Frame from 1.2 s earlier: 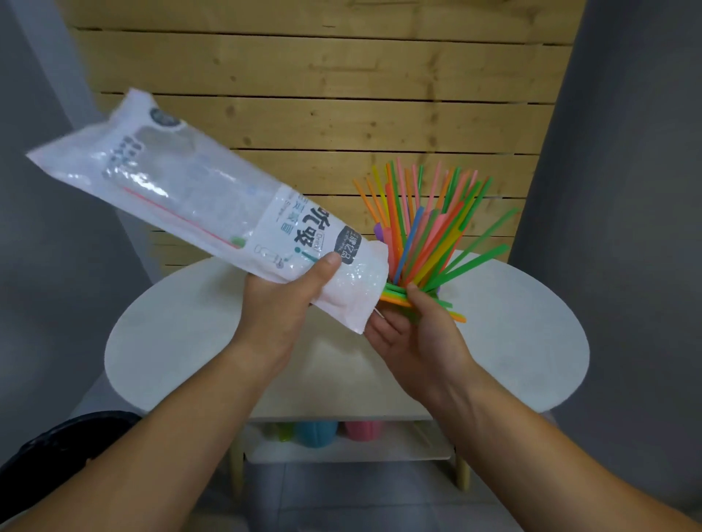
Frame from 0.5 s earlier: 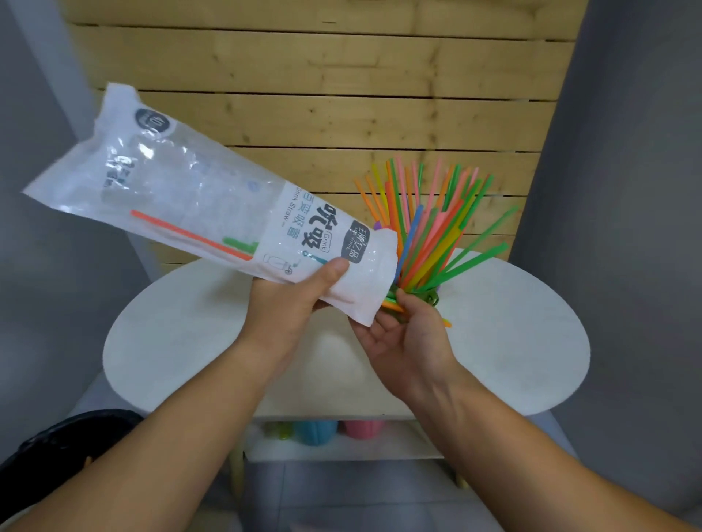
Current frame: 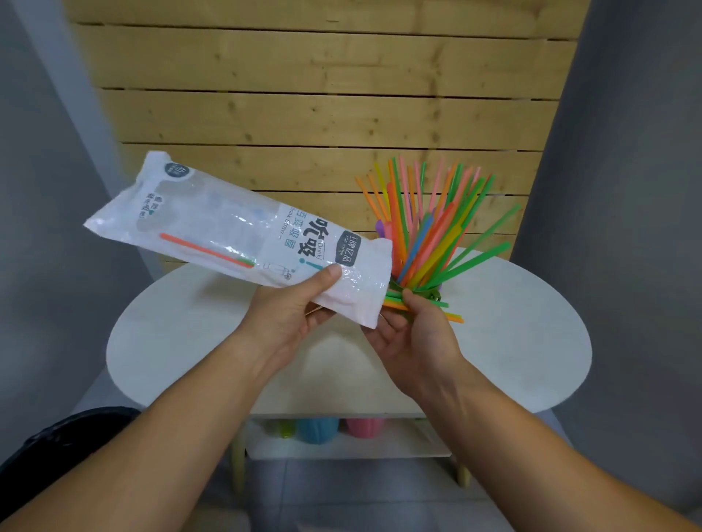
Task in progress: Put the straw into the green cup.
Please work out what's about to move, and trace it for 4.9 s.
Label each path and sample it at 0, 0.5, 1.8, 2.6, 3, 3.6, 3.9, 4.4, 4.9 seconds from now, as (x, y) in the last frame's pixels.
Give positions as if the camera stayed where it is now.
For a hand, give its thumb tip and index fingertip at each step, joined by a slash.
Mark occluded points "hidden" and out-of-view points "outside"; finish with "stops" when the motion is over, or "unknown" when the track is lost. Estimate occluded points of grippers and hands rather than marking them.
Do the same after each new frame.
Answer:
white plastic straw wrapper: (250, 237) (219, 266) (229, 275) (239, 274) (238, 274) (237, 272) (231, 258) (225, 259) (221, 283)
bunch of green, yellow and orange straws: (395, 299) (398, 279) (532, 236) (471, 243) (454, 243) (452, 250) hidden hidden hidden
red-orange straw: (244, 263) (344, 282) (355, 289) (364, 298) (364, 299) (367, 298) (368, 298) (376, 274) (398, 276)
left hand: (338, 271)/(329, 250) (291, 255)/(283, 251) (302, 267)/(294, 263) (310, 271)/(301, 264) (310, 271)/(300, 264) (311, 270)/(300, 262) (309, 263)/(298, 249) (307, 267)/(298, 249) (293, 267)/(284, 264)
right hand: (395, 289)/(376, 287) (430, 270)/(417, 271) (545, 210)/(522, 235) (454, 229)/(454, 249) (434, 240)/(437, 251) (431, 287)/(447, 293) (380, 289)/(372, 301) (418, 286)/(419, 290) (480, 265)/(475, 269)

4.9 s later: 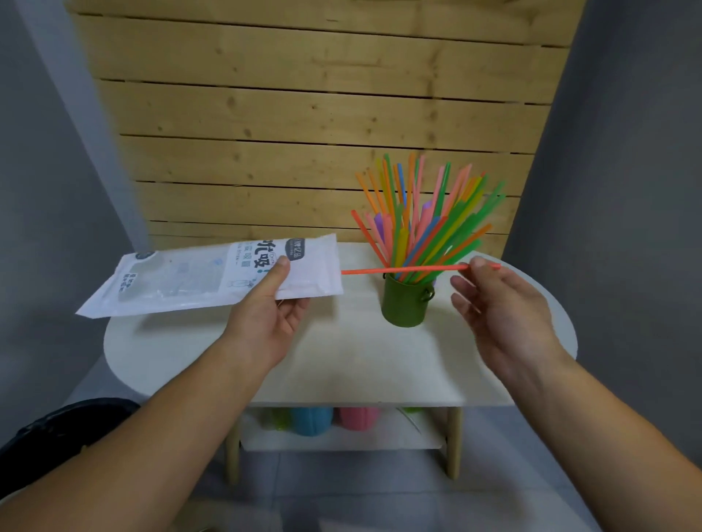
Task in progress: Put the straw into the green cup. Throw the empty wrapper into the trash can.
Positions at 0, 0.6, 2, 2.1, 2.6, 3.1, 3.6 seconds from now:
white plastic straw wrapper: (222, 274) (263, 281) (271, 272) (285, 275) (107, 374) (81, 493) (68, 511)
red-orange straw: (395, 270) (509, 257) (442, 248) hidden hidden hidden hidden
left hand: (293, 260)/(284, 257) (335, 279)/(327, 272) (331, 284)/(325, 270) (336, 295)/(335, 281) (82, 388)/(96, 380) (2, 502)/(18, 508) (106, 411)/(108, 418)
right hand: (473, 260)/(469, 263) (579, 229)/(589, 230) (404, 288)/(405, 321) (387, 287)/(369, 314) (202, 367)/(183, 380) (133, 439)/(138, 448) (185, 449)/(187, 472)

